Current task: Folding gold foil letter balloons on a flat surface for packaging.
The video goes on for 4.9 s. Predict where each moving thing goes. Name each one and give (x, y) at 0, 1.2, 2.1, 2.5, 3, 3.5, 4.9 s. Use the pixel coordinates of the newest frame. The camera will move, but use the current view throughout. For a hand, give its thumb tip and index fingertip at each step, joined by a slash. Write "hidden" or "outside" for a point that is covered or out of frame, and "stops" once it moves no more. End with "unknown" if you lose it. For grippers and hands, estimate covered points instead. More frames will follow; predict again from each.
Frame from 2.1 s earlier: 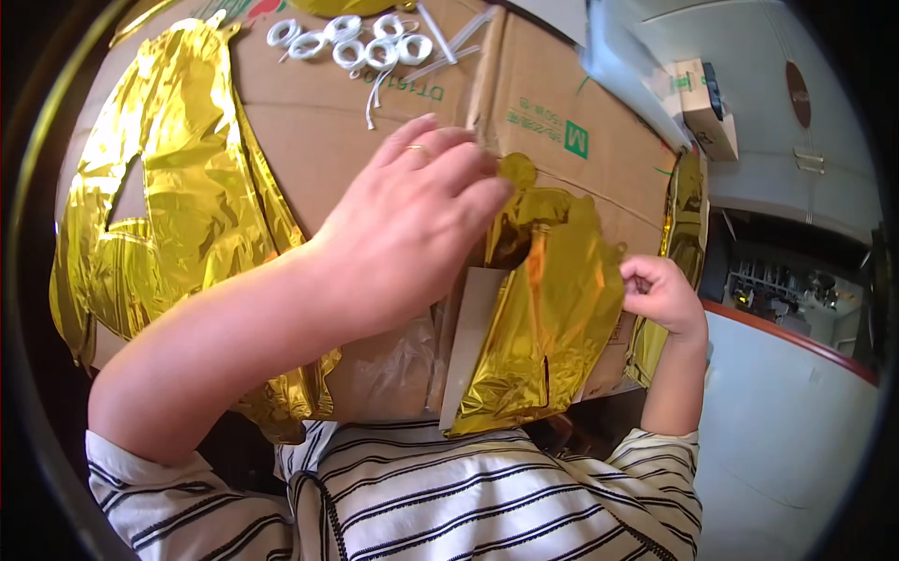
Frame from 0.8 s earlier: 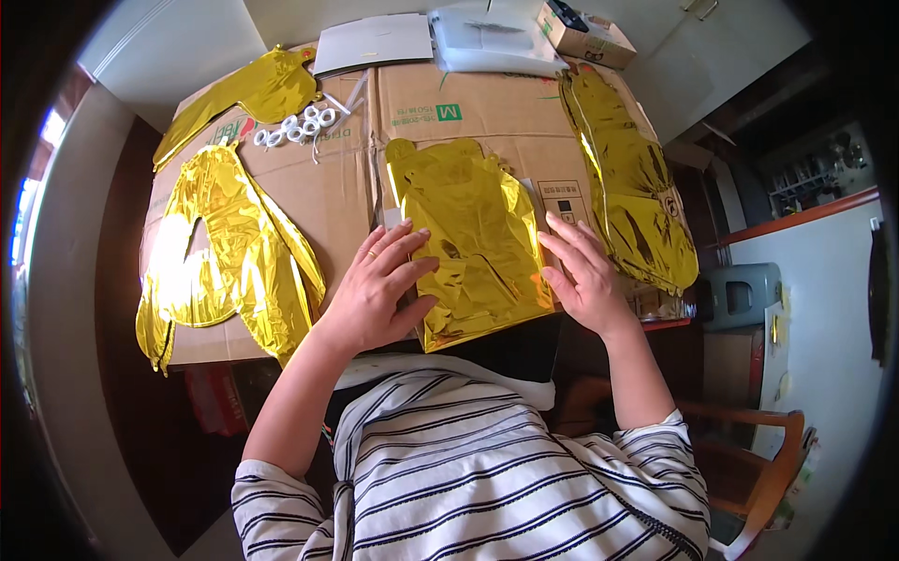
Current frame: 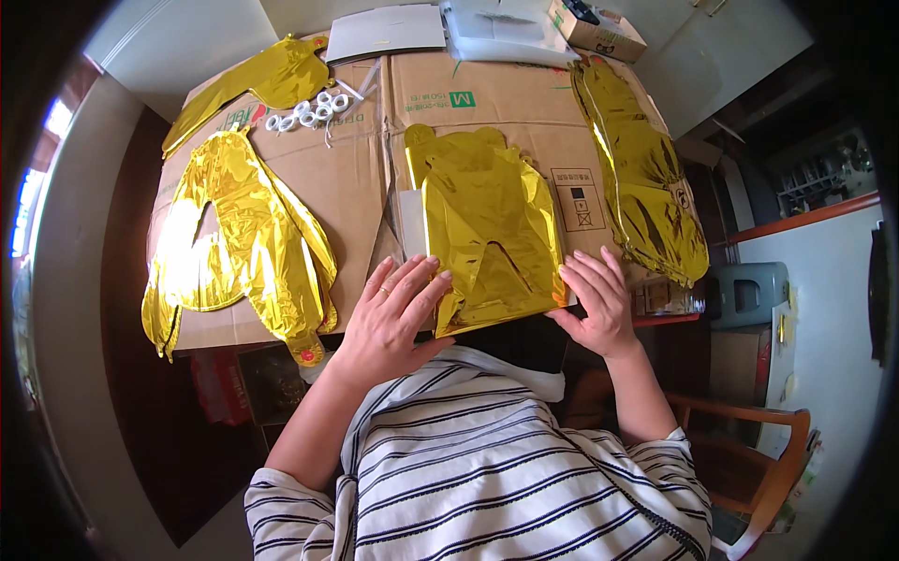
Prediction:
white cardboard sheet: (413, 224) (413, 224) (413, 224) (413, 224) (413, 224) (413, 224) (564, 240)
left hand: (442, 339)/(449, 274) (431, 298)/(410, 242) (434, 292)/(413, 239) (433, 305)/(421, 246) (430, 304)/(428, 259) (429, 289)/(413, 234) (440, 210)/(411, 150)
right hand: (548, 309)/(562, 268) (539, 224)/(543, 213) (519, 221)/(515, 211) (513, 223)/(520, 216) (545, 228)/(553, 203) (576, 281)/(566, 245) (595, 277)/(585, 248)

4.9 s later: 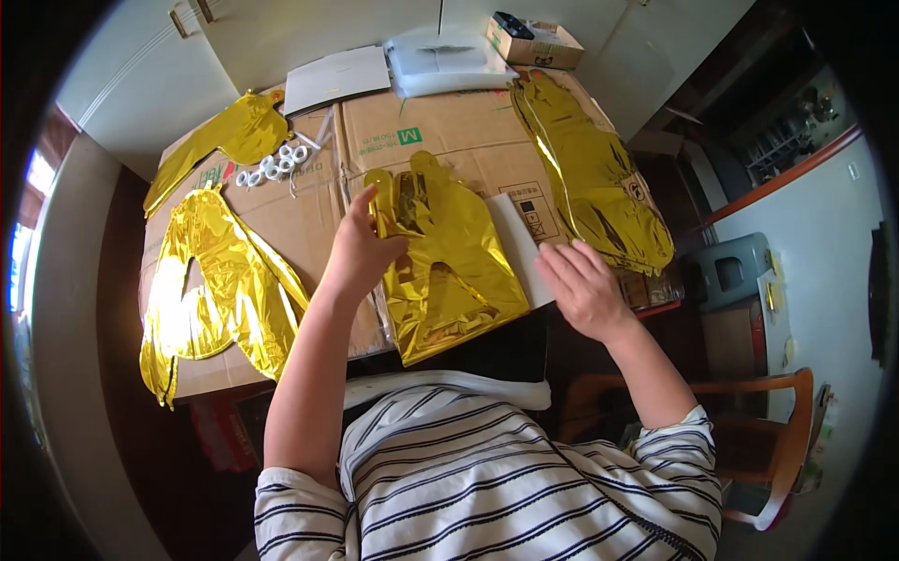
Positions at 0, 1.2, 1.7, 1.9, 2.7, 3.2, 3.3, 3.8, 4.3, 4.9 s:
folded gold foil letter balloons: (442, 259) (437, 251) (429, 238) (433, 233) (455, 312) (455, 319) (459, 319) (467, 331) (485, 128) (437, 200)
white cardboard sheet: (517, 252) (570, 170) stops
left hand: (401, 243)/(369, 191) (394, 234)/(369, 184) (393, 225)/(369, 172) (364, 228)/(354, 192) (446, 374)/(461, 345) (447, 383)/(460, 349) (435, 375)/(454, 340) (440, 371)/(447, 339) (452, 251)/(469, 228) (404, 209)/(405, 204)
right hand: (556, 283)/(541, 257) (499, 252)/(498, 260) (459, 243)/(449, 235) (467, 241)/(456, 226) (527, 319)/(508, 310) (522, 350)/(503, 351) (525, 346)/(504, 349) (547, 351)/(520, 347) (541, 68)/(511, 59) (438, 130)/(434, 129)

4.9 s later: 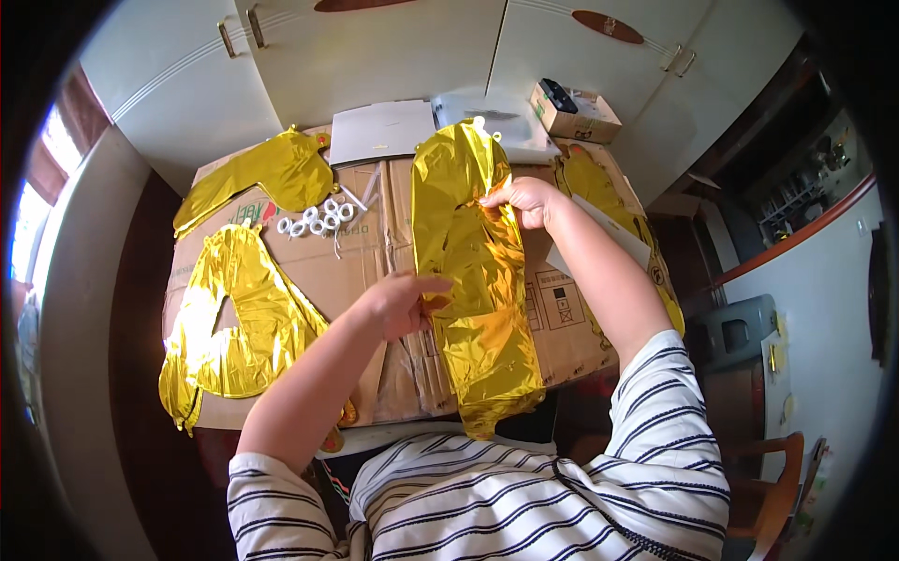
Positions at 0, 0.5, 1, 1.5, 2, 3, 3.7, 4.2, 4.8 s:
folded gold foil letter balloons: (475, 273) (470, 283) (466, 286) (474, 301) (472, 309) (465, 313) (464, 316) (467, 321) (466, 310)
left hand: (445, 283)/(445, 275) (448, 303)/(421, 271) (422, 316)/(409, 264) (438, 326)/(435, 278) (443, 334)/(439, 284) (437, 372)/(445, 320) (425, 428)/(413, 416) (440, 397)/(455, 405) (441, 403)/(442, 419)
right hand: (480, 200)/(476, 199) (485, 202)/(491, 180) (523, 361)/(523, 325) (548, 396)/(539, 393) (511, 406)/(502, 394) (497, 409)/(490, 399) (516, 402)/(515, 392) (508, 404)/(496, 399) (500, 373)/(492, 371)

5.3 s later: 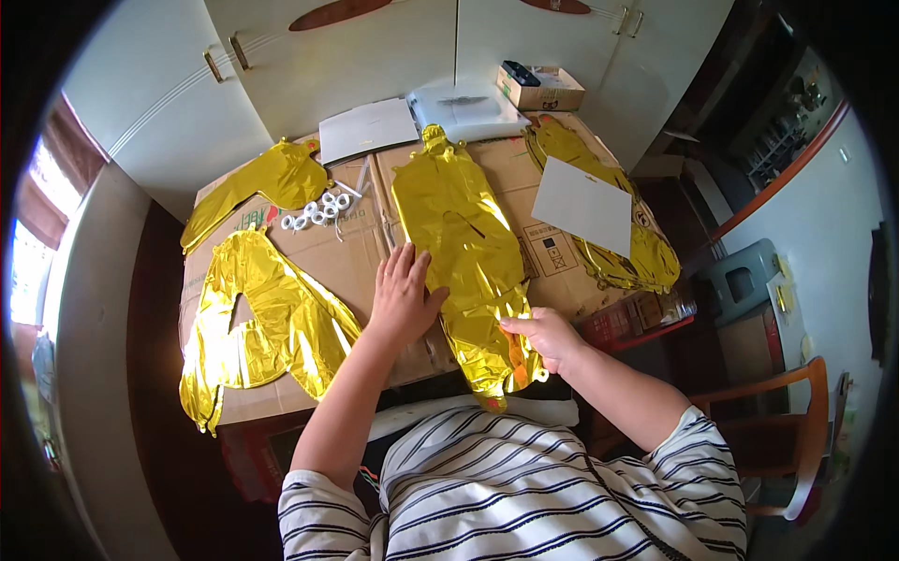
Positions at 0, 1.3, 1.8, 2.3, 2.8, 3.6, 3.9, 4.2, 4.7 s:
folded gold foil letter balloons: (466, 259) (472, 283) (477, 293) (484, 290) (487, 289) (494, 283) (497, 281) (499, 280) (504, 280)
left hand: (441, 290)/(423, 251) (449, 312)/(438, 273) (448, 316)/(439, 276) (454, 314)/(443, 272) (457, 311)/(444, 268) (459, 315)/(456, 272) (471, 316)/(465, 263) (471, 315)/(460, 255) (460, 292)/(438, 241)
right hand: (500, 320)/(497, 322) (510, 344)/(502, 343) (513, 358)/(506, 359) (510, 359)/(505, 366) (515, 356)/(510, 363) (529, 347)/(522, 352) (531, 347)/(523, 350) (535, 345)/(527, 349) (540, 345)/(531, 347)

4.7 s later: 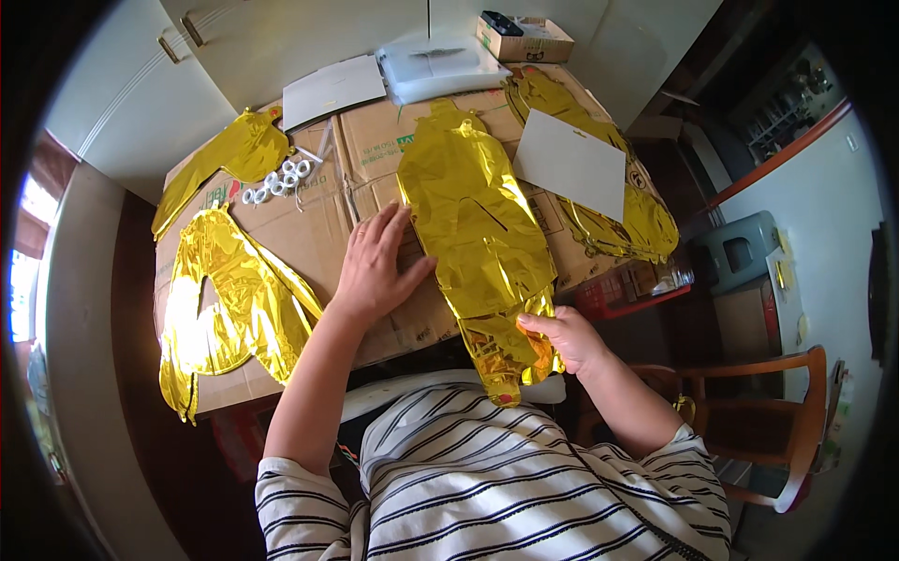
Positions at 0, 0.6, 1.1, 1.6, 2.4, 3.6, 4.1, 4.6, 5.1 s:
folded gold foil letter balloons: (480, 245) (476, 244) (466, 244) (431, 242) (441, 234) (442, 227) (436, 219) (440, 220) (434, 217)
left hand: (431, 261)/(405, 204) (453, 285)/(441, 228) (445, 289)/(429, 227) (408, 279)/(391, 215) (416, 287)/(397, 223) (424, 292)/(403, 231) stops
right hand: (521, 317)/(512, 318) (564, 272)/(570, 267) (508, 248)/(504, 218) (476, 238)/(471, 210) (458, 120)/(459, 120) (423, 152)/(418, 134) (436, 168)/(443, 170) (434, 122)/(449, 113) (445, 155)/(437, 151)

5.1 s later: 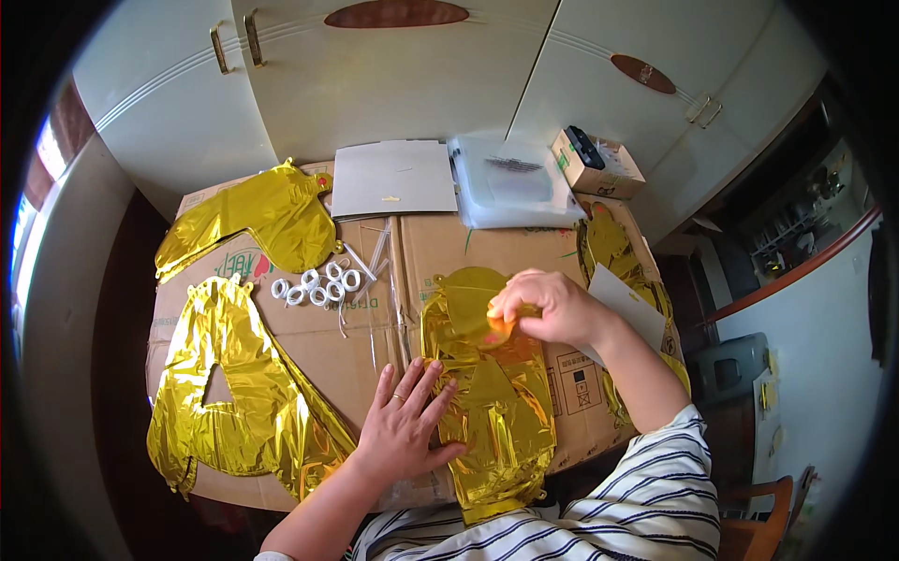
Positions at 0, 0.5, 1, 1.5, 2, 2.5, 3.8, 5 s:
right hand: (515, 318)/(512, 316) (512, 265)/(496, 264) (481, 266)/(474, 253) (475, 254)/(466, 248) (485, 236)/(478, 231) (486, 205)/(475, 227) (467, 256)/(469, 252) (464, 259)/(466, 254)

